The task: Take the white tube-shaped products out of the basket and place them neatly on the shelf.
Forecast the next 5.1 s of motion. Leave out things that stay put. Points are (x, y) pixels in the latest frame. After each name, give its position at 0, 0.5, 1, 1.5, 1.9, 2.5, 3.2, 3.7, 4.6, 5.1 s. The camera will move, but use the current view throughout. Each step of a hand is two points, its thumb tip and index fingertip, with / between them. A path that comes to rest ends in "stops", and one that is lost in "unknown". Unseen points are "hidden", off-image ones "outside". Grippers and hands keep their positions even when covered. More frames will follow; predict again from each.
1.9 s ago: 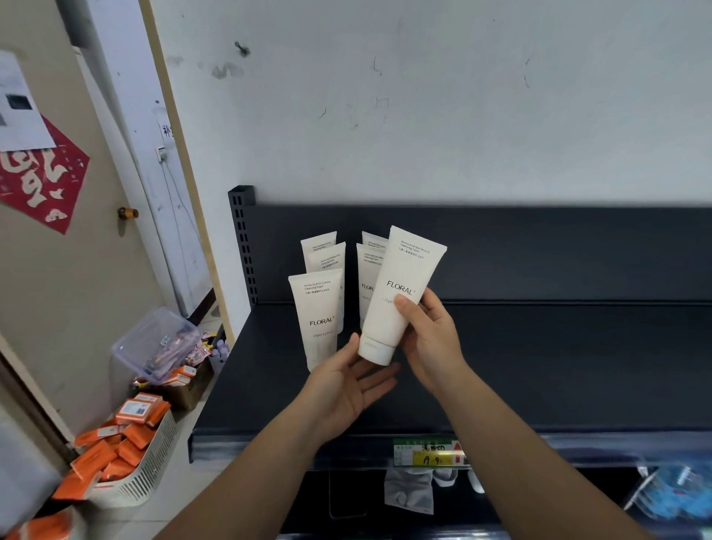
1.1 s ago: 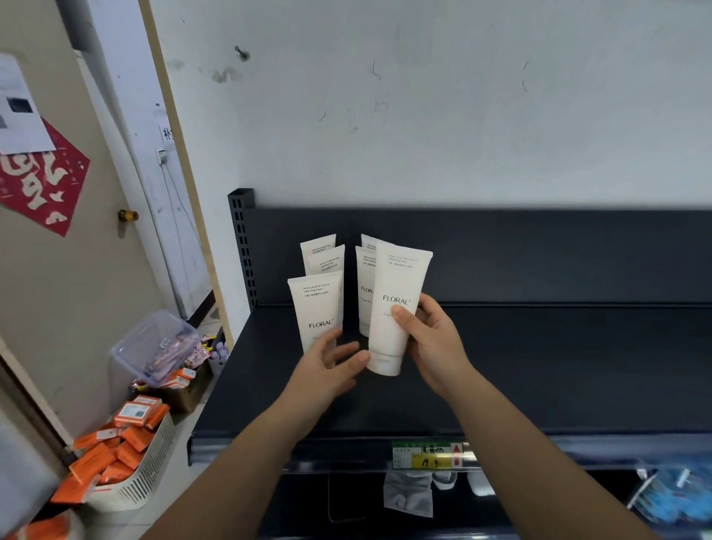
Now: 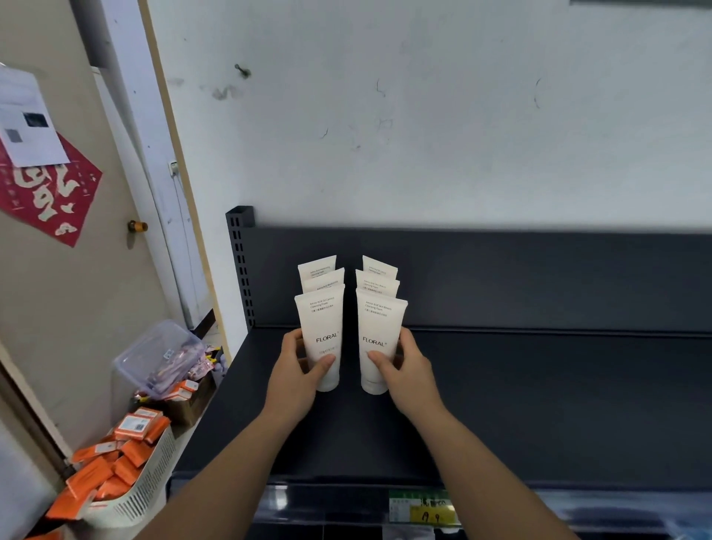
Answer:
white FLORAL tube: (378, 340) (380, 319) stops
left hand: (333, 356)/(313, 331) (313, 383)/(292, 353) (152, 481)/(152, 424) outside outside outside outside outside outside outside
right hand: (371, 354)/(381, 327) (373, 388)/(391, 365) (245, 461)/(250, 406) outside outside outside outside outside outside outside

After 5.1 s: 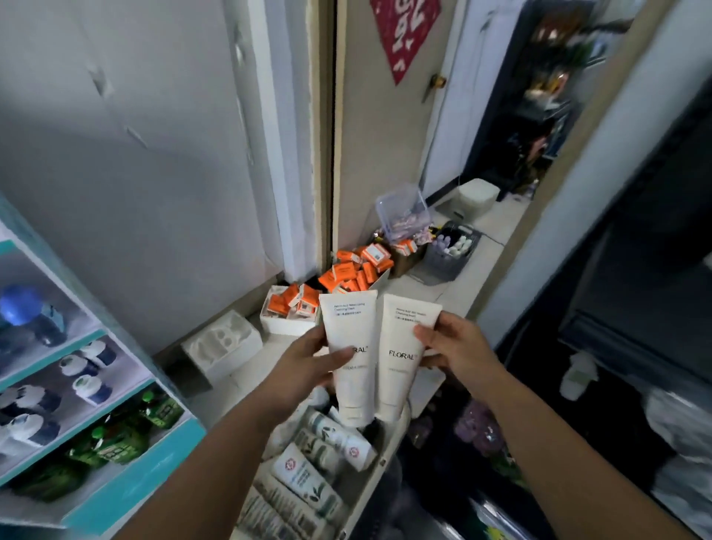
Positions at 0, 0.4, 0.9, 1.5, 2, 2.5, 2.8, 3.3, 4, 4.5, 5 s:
white FLORAL tube: (352, 356) (569, 309) outside outside outside stops
white FLORAL tube: (403, 356) (633, 318) outside outside outside stops
white tube with green leaves: (308, 481) (308, 481) (308, 481) (308, 481) (308, 481) (308, 481) (308, 481) (308, 481) (308, 481) (292, 477) (299, 459)
left hand: (352, 350)/(353, 324) (550, 301)/(557, 272) outside outside outside (567, 295)/(561, 221) (402, 314)/(390, 248) (289, 411)/(267, 362) (276, 500)/(244, 470) (259, 497)/(231, 472) (275, 493)/(268, 483)
right hand: (414, 330)/(411, 323) (668, 287)/(657, 268) outside outside outside (670, 278)/(703, 215) (484, 300)/(493, 246) (350, 366)/(349, 324) (310, 484)/(312, 467) (302, 488)/(306, 474) (307, 462)/(304, 448)

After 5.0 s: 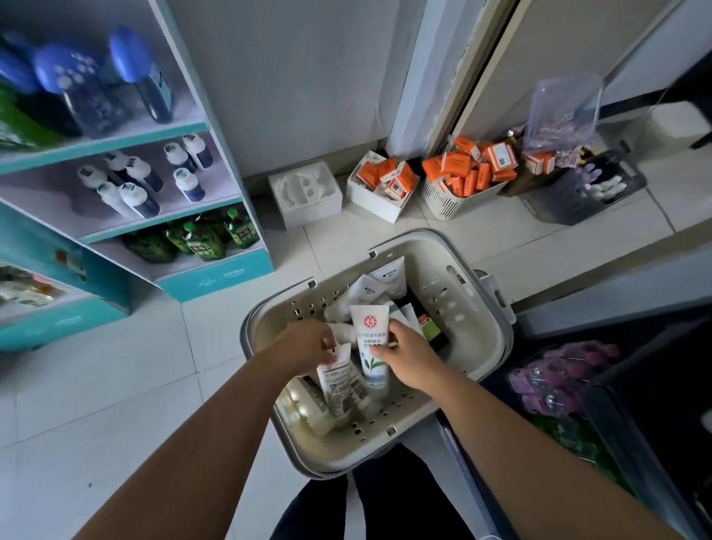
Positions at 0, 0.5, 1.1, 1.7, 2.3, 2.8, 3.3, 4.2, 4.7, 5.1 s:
white tube with green leaves: (336, 381) (415, 359) (691, 478) hidden hidden hidden hidden outside outside outside
white tube with green leaves: (373, 345) (438, 338) (653, 439) outside hidden hidden hidden outside outside outside
left hand: (333, 358)/(328, 345) (402, 308)/(411, 287) (636, 354)/(623, 328) outside unknown
right hand: (372, 346)/(372, 331) (430, 335)/(428, 322) (644, 418)/(606, 388) outside unknown

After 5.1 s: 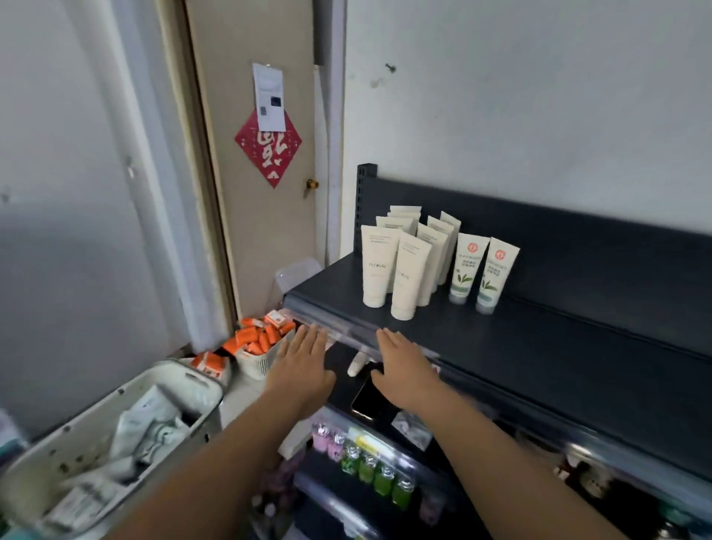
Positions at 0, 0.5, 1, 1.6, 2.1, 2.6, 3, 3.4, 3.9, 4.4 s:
white tube with green leaves: (154, 456) (154, 456) (154, 456) (154, 456) (154, 456) (149, 453) (148, 458) (98, 427) (116, 357) (259, 320)
white tube with green leaves: (175, 444) (175, 444) (175, 444) (175, 444) (175, 444) (175, 447) (181, 429) (156, 392) (147, 366) (282, 329)
left hand: (330, 362)/(323, 321) (174, 374)/(172, 333) (79, 442)/(76, 409) (88, 478)/(83, 469) (123, 483)/(123, 480) (163, 444)/(143, 466) (166, 456)/(166, 459) (114, 430)/(109, 428) (114, 361)/(127, 355) (252, 309)/(267, 304)
right hand: (372, 365)/(380, 324) (230, 362)/(234, 322) (147, 402)/(158, 365) (153, 430)/(160, 410) (162, 458)/(175, 438) (180, 453)/(179, 445) (187, 422)/(185, 419) (157, 377)/(151, 375) (150, 334)/(145, 328) (289, 284)/(290, 284)

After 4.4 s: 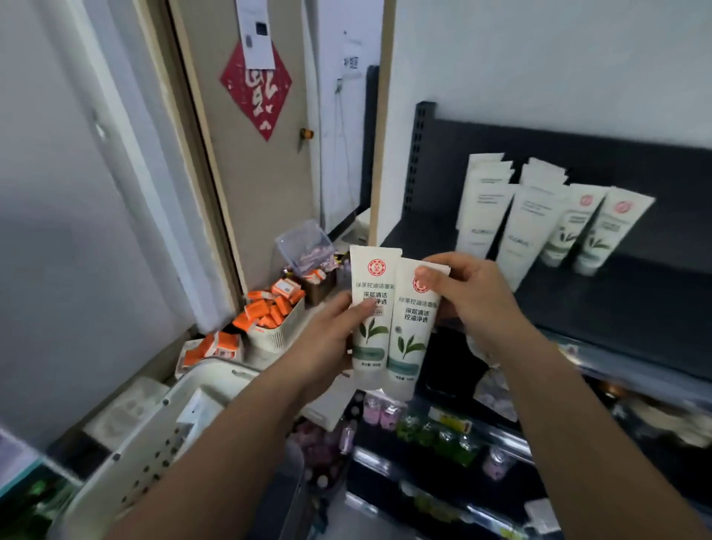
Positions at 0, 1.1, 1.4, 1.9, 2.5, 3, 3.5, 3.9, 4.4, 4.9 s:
white tube with green leaves: (373, 316) (581, 254) (572, 237) (573, 227) stops
white tube with green leaves: (413, 327) (630, 265) (621, 244) (620, 229) stops
left hand: (370, 304)/(380, 295) (587, 255)/(578, 238) (575, 239)/(571, 225) (569, 283)/(550, 260) (455, 312)/(451, 270) (270, 361)/(260, 313) (138, 446)/(120, 403) (130, 494)/(109, 461) (152, 530)/(135, 528) (185, 523)/(164, 538)
right hand: (418, 270)/(416, 268) (620, 271)/(642, 245) (607, 253)/(626, 239) (597, 294)/(605, 288) (500, 314)/(512, 274) (326, 343)/(326, 296) (212, 388)/(203, 343) (205, 429)/(189, 397) (200, 517)/(201, 509) (194, 511)/(192, 517)

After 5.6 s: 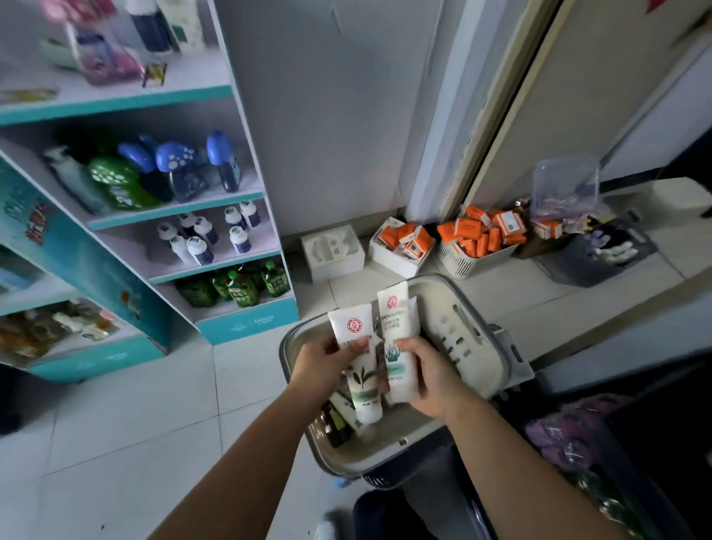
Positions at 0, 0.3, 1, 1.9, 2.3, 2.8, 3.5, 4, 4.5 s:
white tube with green leaves: (358, 363) (376, 383) outside hidden hidden hidden hidden hidden hidden
white tube with teal plant print: (397, 341) (435, 363) outside hidden hidden hidden hidden hidden hidden
left hand: (365, 341)/(362, 339) (387, 347)/(386, 342) outside unknown
right hand: (390, 348)/(379, 341) (427, 362)/(416, 348) outside unknown

